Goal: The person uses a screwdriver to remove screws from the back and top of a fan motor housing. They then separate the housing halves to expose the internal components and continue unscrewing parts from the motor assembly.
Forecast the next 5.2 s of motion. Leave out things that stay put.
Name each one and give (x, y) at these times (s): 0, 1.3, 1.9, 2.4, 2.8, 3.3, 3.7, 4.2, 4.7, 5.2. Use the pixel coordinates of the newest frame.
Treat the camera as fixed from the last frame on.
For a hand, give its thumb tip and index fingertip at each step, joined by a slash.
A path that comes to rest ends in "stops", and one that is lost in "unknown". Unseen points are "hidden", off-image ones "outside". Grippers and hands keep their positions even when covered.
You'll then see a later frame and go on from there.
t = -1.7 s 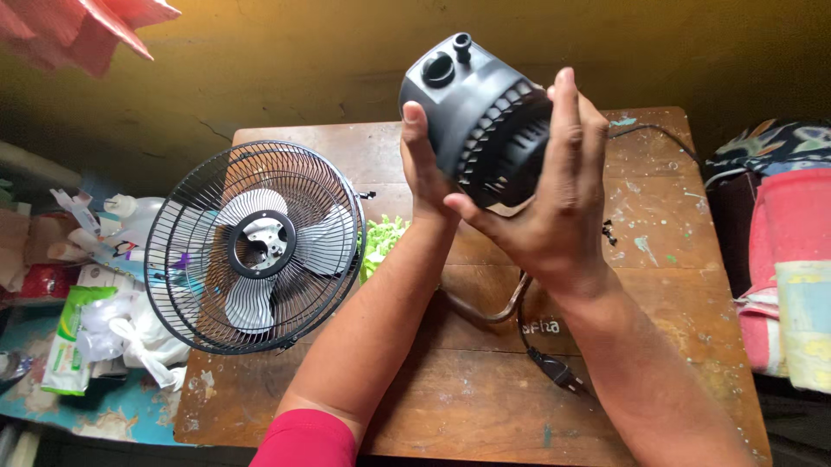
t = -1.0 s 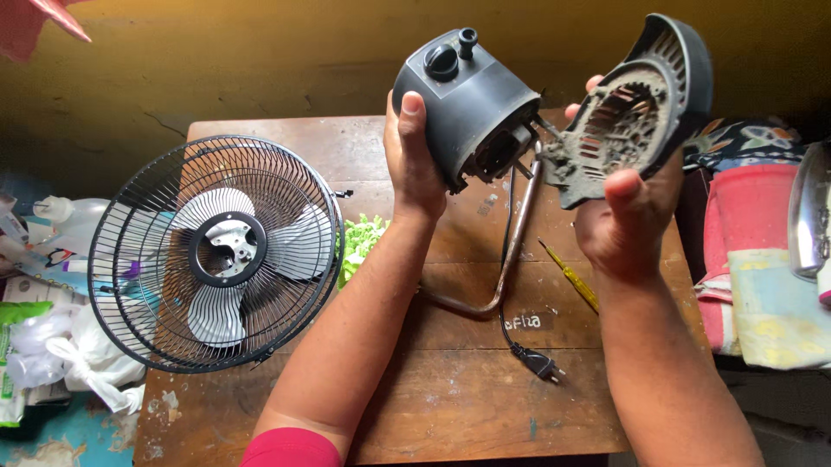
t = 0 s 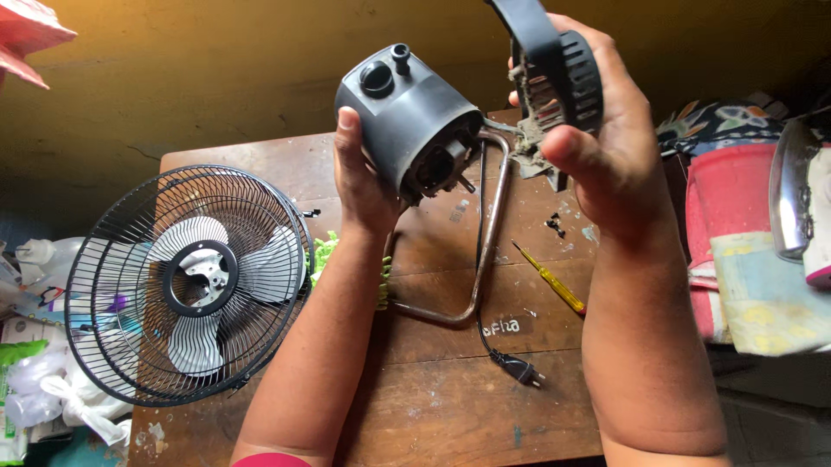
dusty black vented motor cover: (556, 84) (540, 112) (533, 115) (527, 115) (525, 118) (528, 121) (533, 118) (520, 125) (516, 127) (500, 125)
left hand: (338, 116)/(386, 86) (321, 114)/(373, 78) (308, 91)/(310, 56) (308, 93)/(311, 60) (325, 94)/(326, 63) (327, 91)/(333, 62) (334, 86)/(347, 59) (348, 91)/(352, 55) (353, 91)/(380, 80) (339, 95)/(374, 72)
right hand: (561, 152)/(542, 26) (537, 142)/(521, 66) (535, 161)/(525, 52) (534, 173)/(530, 60) (532, 183)/(526, 66) (523, 192)/(527, 64) (530, 195)/(527, 65) (502, 212)/(511, 60) (488, 208)/(503, 75) (478, 202)/(509, 72)

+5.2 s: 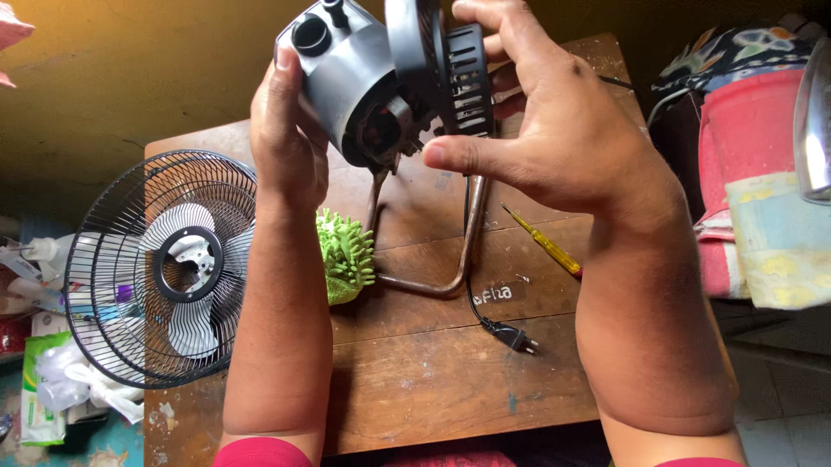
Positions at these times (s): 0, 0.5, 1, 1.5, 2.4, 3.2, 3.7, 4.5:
black fan motor housing on metal stand: (351, 84) (351, 88) (356, 88) (346, 84) (372, 81) (361, 104) (355, 134) (371, 143)
dusty black vented motor cover: (444, 75) (445, 74) (449, 78) (434, 81) (461, 78) (449, 83) (434, 98) (436, 95)
yellow screwdriver: (545, 244) (545, 244) (545, 244) (545, 244) (543, 238) (530, 300) (601, 205) (567, 124)
black power plug with cord: (510, 337) (510, 337) (510, 337) (510, 337) (510, 337) (537, 318) (548, 233) (564, 109)
left hand: (279, 59)/(323, 32) (275, 60)/(320, 28) (290, 62)/(325, 31) (266, 116)/(345, 68) (394, 158)/(393, 125) (391, 179)/(376, 150) (393, 204)/(368, 182) (400, 225)/(394, 202)
right hand: (426, 164)/(451, 14) (428, 154)/(460, 48) (423, 149)/(451, 18) (427, 170)/(450, 29) (556, 252)/(559, 220) (514, 322)/(532, 291) (604, 218)/(613, 206) (567, 133)/(563, 94)

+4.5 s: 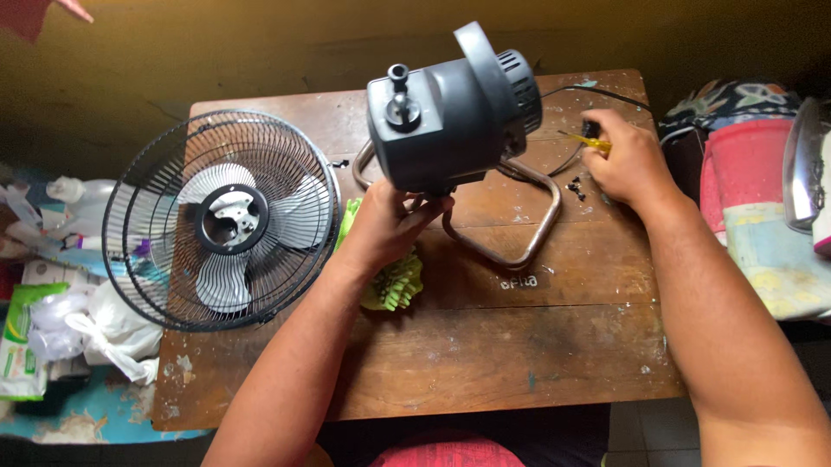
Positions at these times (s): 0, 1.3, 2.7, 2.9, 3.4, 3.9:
black fan motor housing on metal stand: (431, 127) (463, 112) (492, 93) (497, 98) (489, 109) (495, 105)
dusty black vented motor cover: (504, 91) (529, 45) hidden hidden (421, 53) (425, 50)
yellow screwdriver: (591, 143) (633, 133) (482, 232) (493, 232) (524, 261) (510, 255)
black power plug with cord: (591, 128) (603, 113) stops
left hand: (449, 204)/(446, 182) (462, 195)/(403, 113) (525, 151)/(407, 60) (534, 158)/(407, 80) (451, 196)/(416, 81) (439, 158)/(429, 58)
right hand: (589, 151)/(590, 116) (622, 150)/(626, 138) (489, 233)/(476, 238) (501, 233)/(482, 236) (536, 249)/(499, 257) (523, 233)/(483, 252)

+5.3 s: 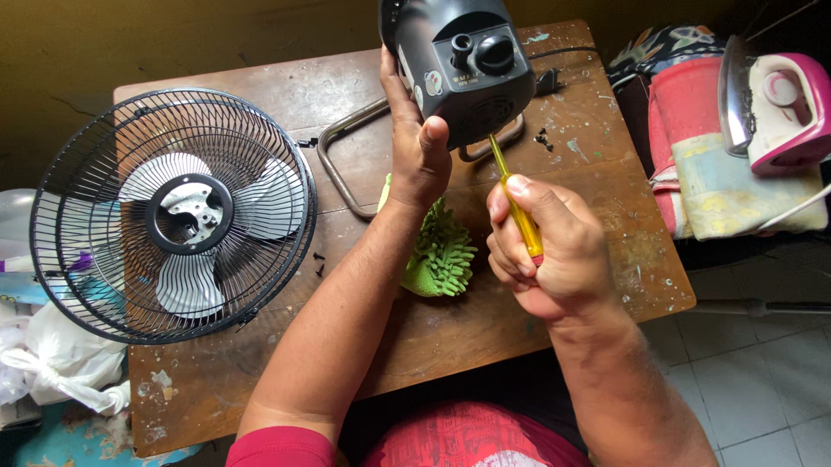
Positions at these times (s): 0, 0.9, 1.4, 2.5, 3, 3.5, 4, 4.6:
dusty black vented motor cover: (388, 19) (388, 2) (388, 9) stops
yellow screwdriver: (517, 205) (528, 195) (525, 163) (525, 145) (533, 153) (540, 158) (531, 152) (541, 164)
left hand: (434, 131)/(391, 39) (402, 30)/(395, 8) (433, 34)/(401, 6) (440, 33)/(399, 12) (437, 38)/(400, 13) (440, 36)/(400, 17) (431, 27)/(404, 14) (429, 24)/(403, 11)
right hand: (525, 178)/(502, 214) (531, 176)/(512, 208) (536, 158)/(527, 201) (534, 151)/(551, 180) (527, 166)/(555, 176) (532, 173)/(567, 158) (535, 163)/(556, 177) (536, 181)/(567, 166)

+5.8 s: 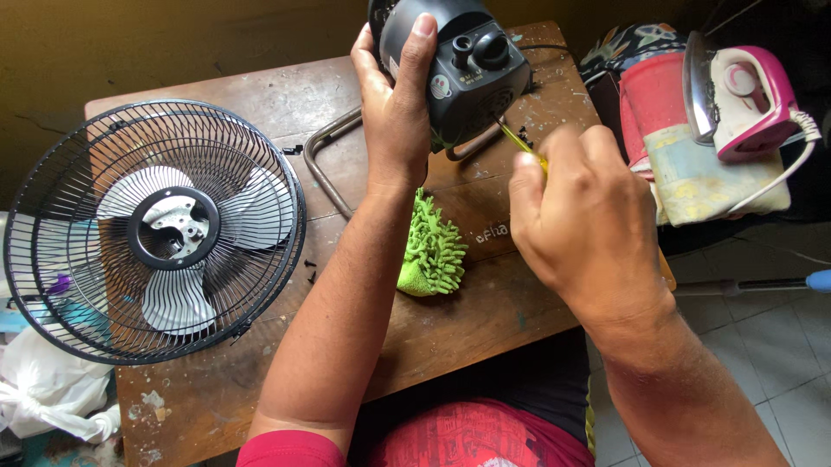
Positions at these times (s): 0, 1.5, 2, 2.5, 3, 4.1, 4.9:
dusty black vented motor cover: (379, 16) (377, 9) outside outside outside outside outside
yellow screwdriver: (526, 149) (559, 159) (473, 132) (485, 133) (481, 130) (516, 36) (476, 74)
left hand: (419, 25)/(386, 16) (419, 31)/(382, 17) (367, 31)/(394, 21) (367, 31)/(393, 20) (360, 42)/(418, 29) (402, 49)/(373, 24) (411, 39)/(382, 28)
right hand: (523, 159)/(547, 157) (542, 163)/(568, 151) (419, 138)/(524, 60) (431, 140)/(529, 65) (424, 136)/(525, 58) (489, 54)/(478, 39) (490, 68)/(469, 30)

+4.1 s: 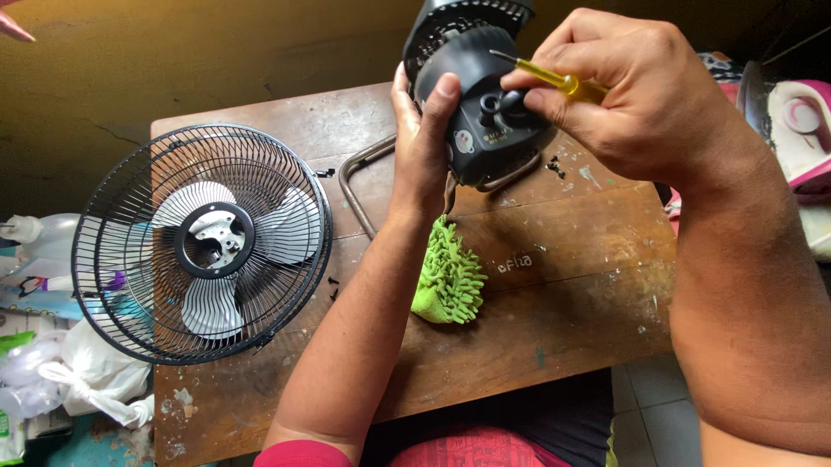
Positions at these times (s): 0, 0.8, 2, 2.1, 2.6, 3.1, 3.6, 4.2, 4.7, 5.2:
black fan motor housing on metal stand: (487, 106) (482, 106) (505, 109) (504, 112) (521, 121) (526, 122) (500, 112) (500, 110) (500, 110) (514, 110)
dusty black vented motor cover: (461, 22) (458, 23) (425, 80) (424, 88) (425, 84) (425, 79) (425, 75) (425, 53) (426, 54) (439, 64)
yellow screwdriver: (556, 80) (513, 116) (584, 68) (596, 71) (588, 88) (572, 72) (558, 58) (528, 83) (533, 72) (594, 44)
left hand: (441, 86)/(416, 54) (450, 76)/(424, 58) (467, 65)/(430, 55) (463, 63)/(433, 54) (481, 78)/(485, 89) (491, 84)/(494, 88) (470, 63)/(432, 50) (465, 62)/(444, 51) (468, 67)/(442, 54) (472, 57)/(442, 50)
right hand: (527, 97)/(516, 82) (527, 110)/(507, 74) (548, 115)/(527, 82) (542, 123)/(523, 93) (524, 144)/(517, 117) (512, 152)/(515, 127) (538, 112)/(561, 83) (535, 114)/(557, 80) (537, 110)/(537, 68) (553, 101)/(551, 94)

